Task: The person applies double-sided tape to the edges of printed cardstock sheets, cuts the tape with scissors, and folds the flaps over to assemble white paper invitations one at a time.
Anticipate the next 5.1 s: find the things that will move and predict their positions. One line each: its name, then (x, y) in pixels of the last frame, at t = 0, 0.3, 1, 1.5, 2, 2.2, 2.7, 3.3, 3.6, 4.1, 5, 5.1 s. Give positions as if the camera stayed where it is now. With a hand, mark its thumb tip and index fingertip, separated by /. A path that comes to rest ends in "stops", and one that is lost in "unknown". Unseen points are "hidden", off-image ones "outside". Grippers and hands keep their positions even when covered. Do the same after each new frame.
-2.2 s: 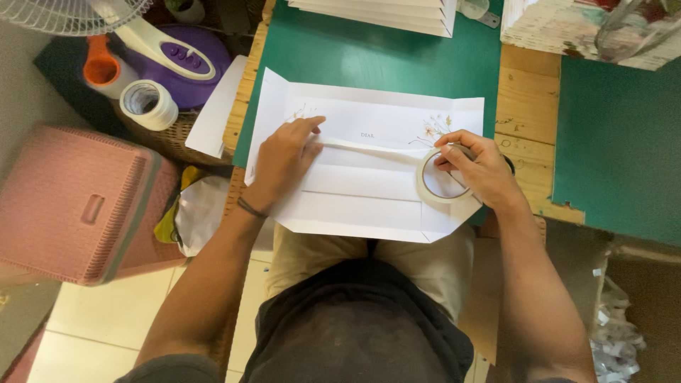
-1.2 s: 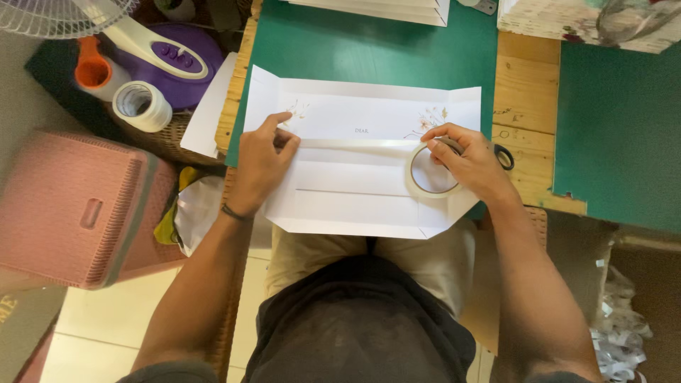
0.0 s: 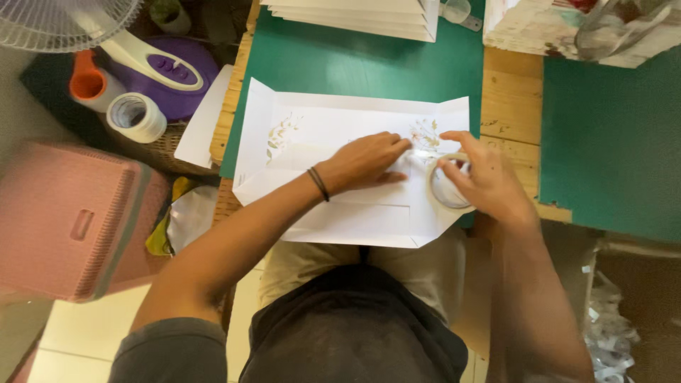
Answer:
white floral printed cardstock: (351, 167) (350, 168) (339, 167) (338, 169) (338, 170) (338, 169) (338, 166) (337, 110) (344, 106) stops
double-sided tape roll: (453, 183) (404, 163) (397, 132) (392, 115) (389, 172) (386, 182) (387, 193) (412, 165) (417, 150) (397, 199) (439, 211) (439, 211)
black-handled scissors: (483, 162) (482, 162) (489, 157) (450, 216) (425, 181) (431, 165) (472, 144) stops
left hand: (399, 173)/(402, 152) (412, 144)/(406, 148) (384, 121)/(385, 132) (385, 107)/(383, 135) (395, 154)/(396, 146) (396, 167)/(398, 157) (400, 179)/(403, 165) (321, 183)/(336, 147) (366, 180)/(359, 145) (275, 160)/(274, 145) (282, 171)/(273, 146) (300, 173)/(301, 159)
right hand: (443, 164)/(443, 138) (486, 148)/(495, 140) (495, 179)/(496, 153) (468, 248)/(456, 210) (428, 205)/(444, 176) (439, 184)/(446, 166) (403, 220)/(406, 189) (420, 159)/(426, 158) (418, 155)/(414, 149) (401, 176)/(397, 171) (424, 196)/(410, 183) (420, 194)/(406, 182)

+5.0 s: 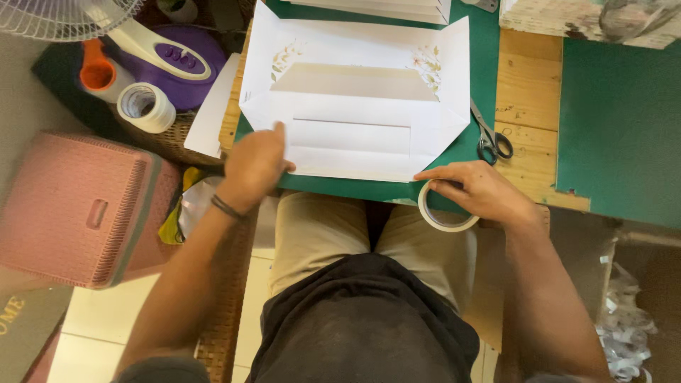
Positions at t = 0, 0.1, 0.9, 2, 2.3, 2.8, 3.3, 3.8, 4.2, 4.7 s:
white floral printed cardstock: (354, 100) (354, 100) (349, 99) (341, 107) (341, 107) (337, 108) (353, 115) (350, 107) stops
double-sided tape roll: (448, 204) (448, 204) (433, 149) (430, 216) (433, 233) (493, 103) stops
black-handled scissors: (487, 135) (487, 135) (497, 155) (504, 115) (484, 125) (479, 131) stops
left hand: (291, 165)/(281, 140) (308, 166)/(309, 152) (421, 142)/(404, 174) (415, 202)/(414, 191) (415, 211)/(408, 201) (310, 135)/(274, 99) (323, 146)/(290, 109) (319, 141)/(289, 105) (317, 140)/(283, 106) (318, 139)/(283, 107)
right hand: (434, 189)/(419, 176) (429, 187)/(415, 175) (510, 180)/(513, 167) (503, 141)/(522, 116) (467, 154)/(478, 149) (481, 115)/(482, 88) (297, 92)/(299, 91) (298, 93)/(302, 73) (293, 93)/(301, 85) (306, 69)/(315, 76)

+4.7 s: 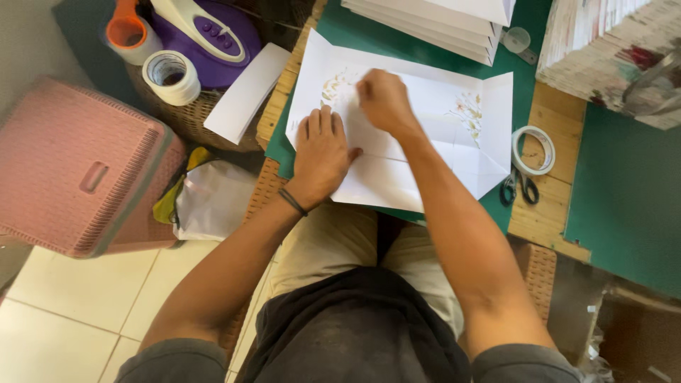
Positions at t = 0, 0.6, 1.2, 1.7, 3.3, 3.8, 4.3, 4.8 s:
white floral printed cardstock: (398, 128) (389, 112) (401, 113) (398, 113) (393, 110) (402, 112) stops
white rectangular card strip: (246, 94) (246, 94) (246, 94) (246, 94) (246, 94) (258, 88) (251, 92) (391, 123)
left hand: (360, 152)/(335, 114) (349, 128)/(328, 90) (352, 121)/(337, 89) (350, 122)/(336, 88) (348, 121)/(336, 90) (246, 89)/(229, 77) (233, 139)/(218, 123) (281, 102)/(256, 85)
right hand: (360, 82)/(365, 91) (567, 121)/(552, 123) (324, 170)/(329, 165) (329, 179)/(331, 168) unknown

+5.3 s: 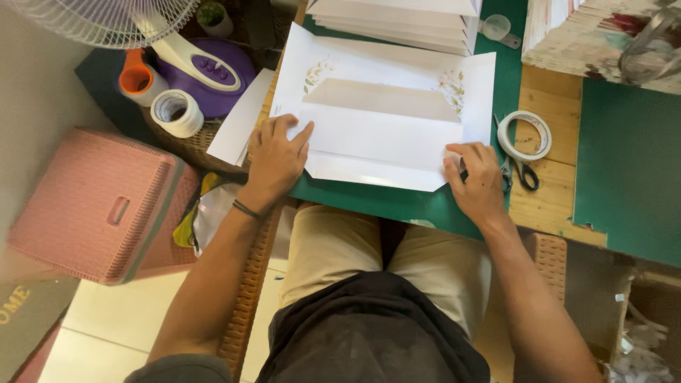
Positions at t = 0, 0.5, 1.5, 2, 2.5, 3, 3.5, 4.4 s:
left hand: (306, 147)/(312, 127) (303, 150)/(310, 129) (303, 149)/(307, 127) (386, 179)/(366, 141) (389, 173)/(366, 142) (333, 139)/(305, 113) (298, 129)/(299, 98) (330, 151)/(311, 121)
right hand: (448, 162)/(450, 148) (444, 166)/(453, 147) (445, 164)/(451, 150) (459, 150)/(457, 145) (461, 146)/(452, 129) (338, 161)/(343, 148) (331, 146)/(342, 152) (424, 173)/(440, 155)

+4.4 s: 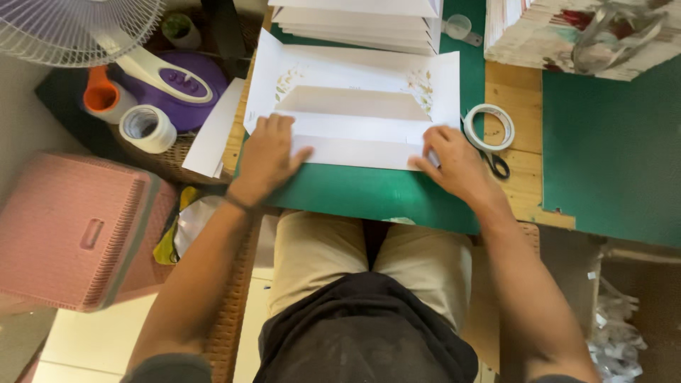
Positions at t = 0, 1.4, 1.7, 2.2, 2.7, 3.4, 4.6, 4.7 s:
white floral printed cardstock: (353, 110) (384, 143) (581, 139) (586, 180) (586, 180) (586, 180) hidden hidden
double-sided tape roll: (488, 128) (488, 128) (488, 128) (488, 128) (488, 128) (488, 128) (404, 192) (402, 191)
white floral printed cardstock: (356, 6) (356, 6) (356, 6) (356, 6) (344, 3) (337, 140) (347, 175) (347, 175)
left hand: (312, 154)/(291, 125) (330, 154)/(305, 111) (328, 152)/(304, 100) (329, 158)/(313, 119) (326, 147)/(314, 105) (280, 181)/(261, 132) (354, 201)/(357, 176) (348, 198)/(350, 176)
right hand: (407, 169)/(420, 150) (387, 187)/(405, 169) (549, 176)/(586, 163) (435, 107)/(448, 74) (353, 105)/(365, 63) (392, 184)/(403, 145) (424, 208)/(416, 194) (411, 214)/(408, 196)

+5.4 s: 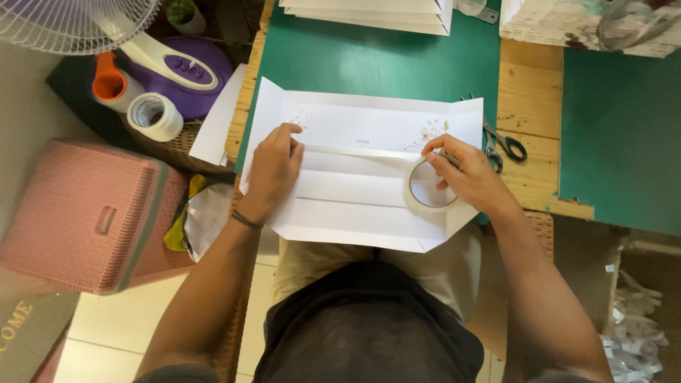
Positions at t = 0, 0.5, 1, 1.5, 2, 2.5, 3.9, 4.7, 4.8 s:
double-sided tape roll: (433, 185) (479, 183) (460, 196) (403, 131) (417, 123) (399, 189) (432, 155) (427, 199) (429, 196)
black-handled scissors: (498, 141) (498, 141) (498, 141) (493, 151) (453, 229) (433, 186) (489, 146) stops
white floral printed cardstock: (364, 168) (367, 168) (361, 175) (350, 172) (349, 174) (349, 175) (344, 111) (353, 110) (351, 109)
left hand: (302, 148)/(297, 133) (305, 146)/(287, 138) (401, 176)/(400, 157) (393, 126)/(398, 144) (400, 128)/(398, 144) (403, 171)/(407, 163) (378, 173)/(376, 163) (291, 180)/(285, 178) (294, 181)/(287, 179)
right hand: (429, 158)/(426, 158) (466, 159)/(454, 154) (447, 179)/(442, 152) (499, 169)/(510, 151) (466, 257)/(466, 216) (437, 208)/(450, 184) (432, 155)/(436, 151) (415, 177)/(411, 174) (416, 176)/(411, 173)

